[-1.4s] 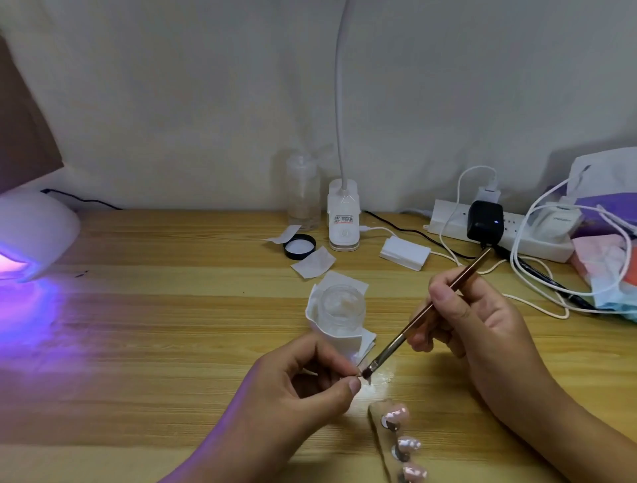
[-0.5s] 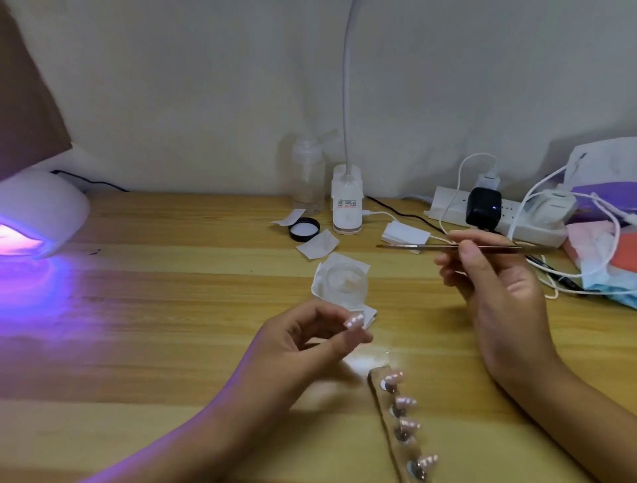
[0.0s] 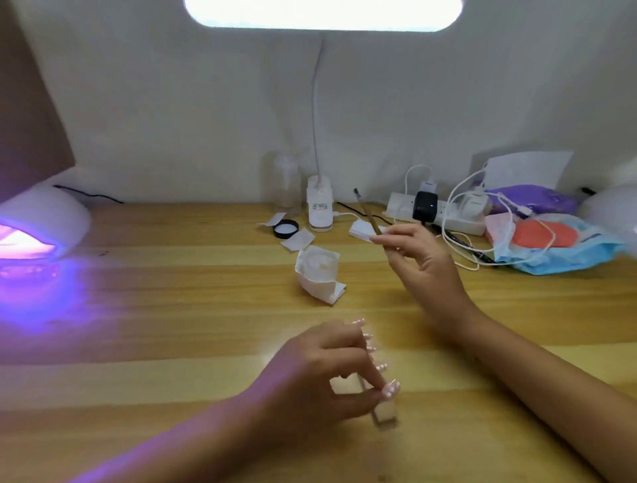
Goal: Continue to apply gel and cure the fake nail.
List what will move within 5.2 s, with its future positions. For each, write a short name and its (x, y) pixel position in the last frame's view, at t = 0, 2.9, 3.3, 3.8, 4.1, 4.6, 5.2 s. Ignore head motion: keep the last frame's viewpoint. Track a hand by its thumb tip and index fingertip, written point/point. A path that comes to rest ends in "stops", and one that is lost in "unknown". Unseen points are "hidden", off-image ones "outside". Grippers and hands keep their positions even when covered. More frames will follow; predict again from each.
nail brush with copper-brown handle: (372, 221) (423, 313) (423, 313) (423, 313) (426, 314) (413, 190) (375, 222)
pink dotted fake nail on metal stand: (358, 323) (358, 323) (358, 323) (358, 323) (358, 323) (354, 317) (283, 250)
left hand: (391, 380)/(376, 380) (227, 193)/(242, 208) (330, 155)/(380, 181) (349, 214)/(363, 271) (345, 335)/(346, 319) (361, 323)/(358, 321) (298, 258)/(292, 249)
right hand: (387, 250)/(372, 235) (340, 162)/(326, 183) (341, 161)/(351, 204) (362, 194)/(359, 231) (417, 321)/(413, 293) (410, 201)/(401, 186) (377, 231)/(367, 230)

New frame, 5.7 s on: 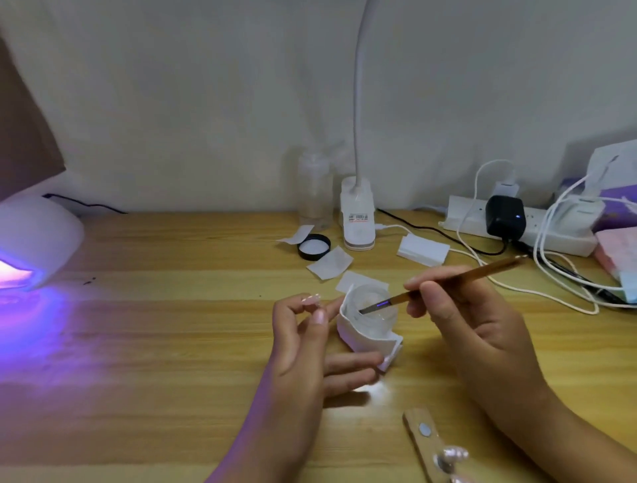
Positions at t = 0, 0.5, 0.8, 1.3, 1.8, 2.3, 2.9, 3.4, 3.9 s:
nail brush with copper-brown handle: (444, 284) (454, 288) (444, 294) (447, 301) (503, 276) (509, 286) (507, 268) (474, 292) (476, 292)
clear gel jar wrapped in white paper: (367, 317) (372, 320) (379, 325) (381, 322) (373, 314) (368, 314) (369, 308) stops
pink dotted fake nail on metal stand: (311, 301) (326, 303) (333, 304) (336, 306) (330, 299) (326, 296) (373, 327) (385, 340) (389, 343)
left hand: (317, 307)/(324, 307) (326, 309)/(334, 319) (331, 297)/(345, 318) (338, 309)/(354, 317) (331, 302)/(351, 307) (328, 293)/(345, 303) (391, 344)/(378, 333) (390, 357)/(384, 350) (394, 360)/(386, 355)
right hand: (421, 288)/(408, 286) (433, 291)/(415, 291) (414, 298)/(399, 298) (415, 298)/(403, 297) (480, 262)/(458, 271) (487, 287)/(461, 282) (499, 250)/(488, 261) (467, 277)/(451, 282) (462, 276)/(448, 281)

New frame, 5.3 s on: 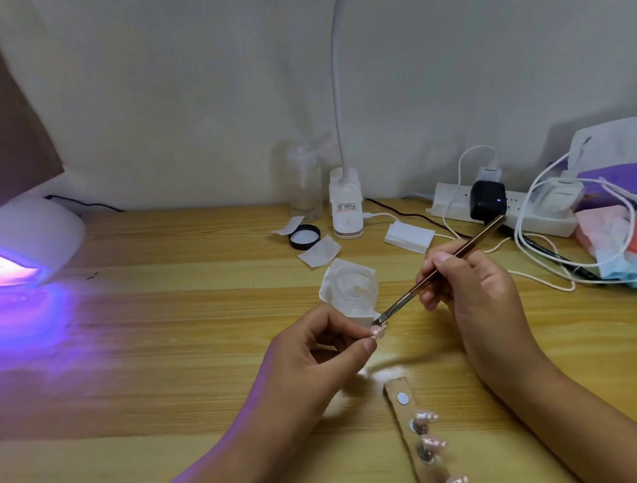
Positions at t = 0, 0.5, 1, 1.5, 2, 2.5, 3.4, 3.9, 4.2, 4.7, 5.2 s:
nail brush with copper-brown handle: (439, 270) (441, 266) (435, 274) (436, 269) (440, 250) (425, 267) (426, 267) (422, 267) (428, 267) (422, 269) (421, 269)
pink dotted fake nail on metal stand: (377, 331) (373, 326) (368, 324) (366, 322) (369, 323) (373, 329) stops
right hand: (432, 252)/(425, 266) (435, 249)/(427, 262) (435, 260)/(427, 272) (428, 253)/(423, 266) (448, 242)/(427, 245) (428, 249)/(413, 266) (427, 247)/(416, 266) (421, 249)/(414, 268) (429, 247)/(418, 264) (419, 248)/(411, 266) (421, 252)/(409, 267)

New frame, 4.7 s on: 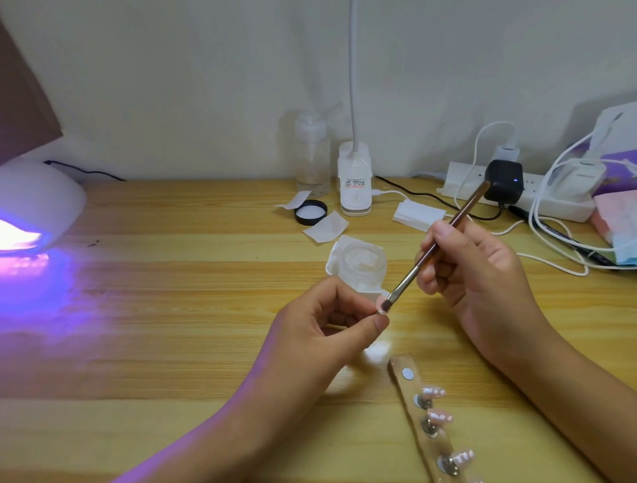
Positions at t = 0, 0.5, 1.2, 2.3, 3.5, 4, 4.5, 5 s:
nail brush with copper-brown handle: (436, 245) (435, 244) (440, 240) (447, 236) (456, 242) (457, 242) (461, 235) (461, 232)
pink dotted fake nail on metal stand: (382, 305) (383, 306) (383, 303) (383, 302) (390, 315) (415, 359) (424, 356) (424, 356)
left hand: (389, 321)/(378, 319) (389, 320)/(378, 321) (392, 319)/(379, 318) (391, 315)/(378, 317) (403, 331)/(392, 327) (428, 376)/(417, 355) (425, 409)/(422, 376) (451, 413)/(439, 409)
right hand: (435, 222)/(424, 241) (436, 226)/(422, 242) (445, 221)/(427, 237) (444, 218)/(435, 233) (459, 237)/(439, 237) (460, 235)/(441, 235) (458, 223)/(447, 229) (458, 215)/(448, 229)

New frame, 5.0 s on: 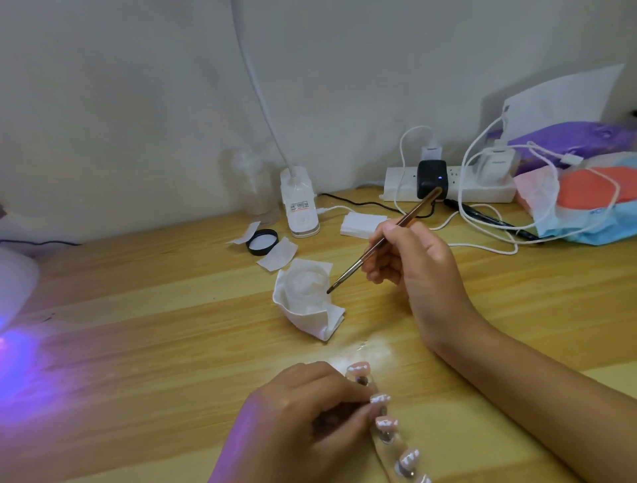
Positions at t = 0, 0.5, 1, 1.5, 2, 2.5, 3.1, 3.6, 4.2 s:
nail brush with copper-brown handle: (384, 240) (379, 244) (393, 223) (368, 244) (350, 261) (349, 277) (349, 289) (350, 289) (347, 284)
pink dotted fake nail on metal stand: (379, 400) (333, 361) (288, 323) (249, 300) (269, 301) (266, 301) (270, 304) stops
right hand: (380, 224)/(371, 240) (377, 229)/(364, 244) (387, 227)/(366, 225) (350, 250)/(334, 250) (326, 273)/(314, 273) (333, 278)/(316, 281) (325, 287)/(314, 291) (327, 287)/(318, 295) (326, 280)/(319, 292)

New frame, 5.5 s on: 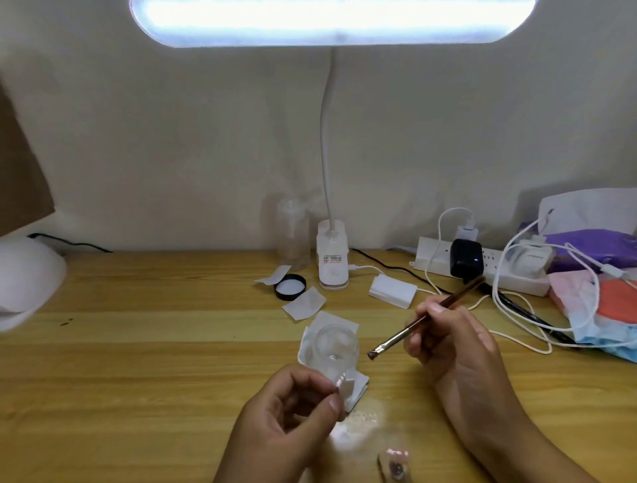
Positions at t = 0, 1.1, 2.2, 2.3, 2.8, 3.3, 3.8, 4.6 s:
nail brush with copper-brown handle: (426, 318) (407, 334) (405, 336) (402, 338) (407, 325) (403, 331) (416, 321) (396, 333)
pink dotted fake nail on metal stand: (340, 381) (344, 394) (361, 403) (361, 404) (360, 404) (355, 397) (349, 395) (345, 397)
left hand: (340, 411)/(339, 400) (346, 416)/(349, 407) (359, 428)/(354, 409) (358, 428)/(354, 410) (358, 428)/(354, 412) (358, 427)/(352, 405) (353, 423)/(353, 416) (353, 421)/(349, 418)
right hand: (427, 311)/(417, 311) (389, 323)/(394, 328) (398, 326)/(393, 325) (394, 328)/(390, 327) (403, 321)/(392, 315) (396, 320)/(394, 323) (410, 318)/(401, 310) (388, 327)/(385, 327)

